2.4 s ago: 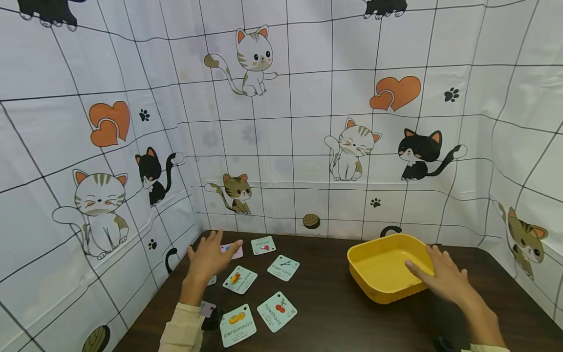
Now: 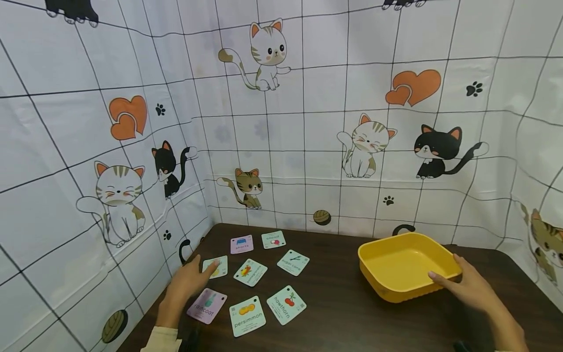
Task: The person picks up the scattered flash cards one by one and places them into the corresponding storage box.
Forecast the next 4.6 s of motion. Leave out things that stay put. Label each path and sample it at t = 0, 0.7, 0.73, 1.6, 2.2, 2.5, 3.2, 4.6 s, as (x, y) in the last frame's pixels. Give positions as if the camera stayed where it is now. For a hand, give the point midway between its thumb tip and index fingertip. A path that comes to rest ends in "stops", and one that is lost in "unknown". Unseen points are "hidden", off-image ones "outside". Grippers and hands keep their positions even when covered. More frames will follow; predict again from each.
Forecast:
left hand: (210, 259) (209, 276) (210, 277) (213, 297) (213, 303) (211, 305) (211, 300) (204, 293)

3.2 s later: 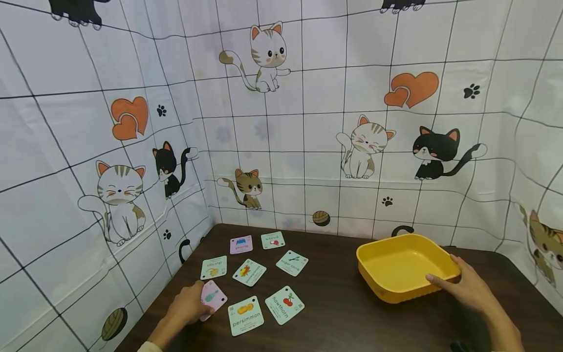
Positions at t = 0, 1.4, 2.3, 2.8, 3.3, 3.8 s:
pink flash card with teal picture: (210, 299) (209, 299) (208, 296) (207, 292) (215, 281) (225, 273)
left hand: (210, 299) (203, 292) (201, 284) (202, 280) (208, 270) (220, 263)

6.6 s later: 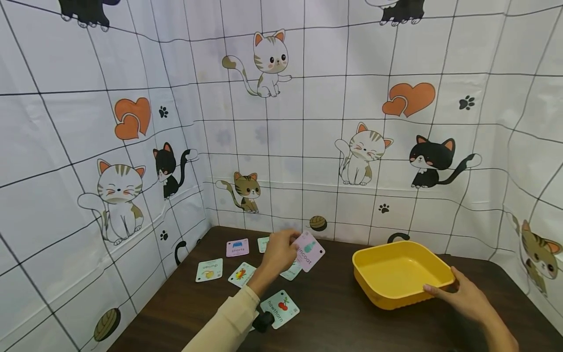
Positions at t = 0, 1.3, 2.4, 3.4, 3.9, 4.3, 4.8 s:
pink flash card with teal picture: (307, 251) (351, 254) (368, 258) (375, 263) (380, 266) (383, 267) (388, 272)
left hand: (301, 240) (342, 243) (359, 245) (368, 253) (373, 255) (377, 257) (382, 261)

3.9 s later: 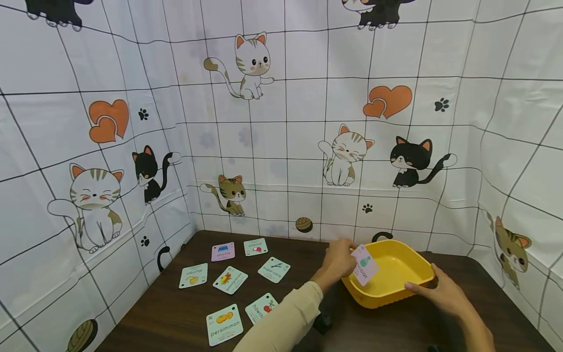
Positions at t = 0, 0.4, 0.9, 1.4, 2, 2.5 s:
pink flash card with teal picture: (363, 265) (366, 266) (371, 271) (373, 273) (366, 284) (366, 284)
left hand: (357, 254) (361, 256) (366, 260) (369, 264) (367, 262) (363, 261)

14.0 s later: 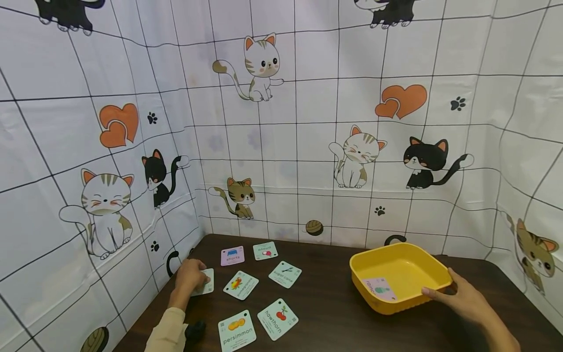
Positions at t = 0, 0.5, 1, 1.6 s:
pale green flash card with yellow picture: (202, 282) (204, 281) (211, 278) (221, 266)
left hand: (209, 275) (208, 270) (209, 264) (214, 255)

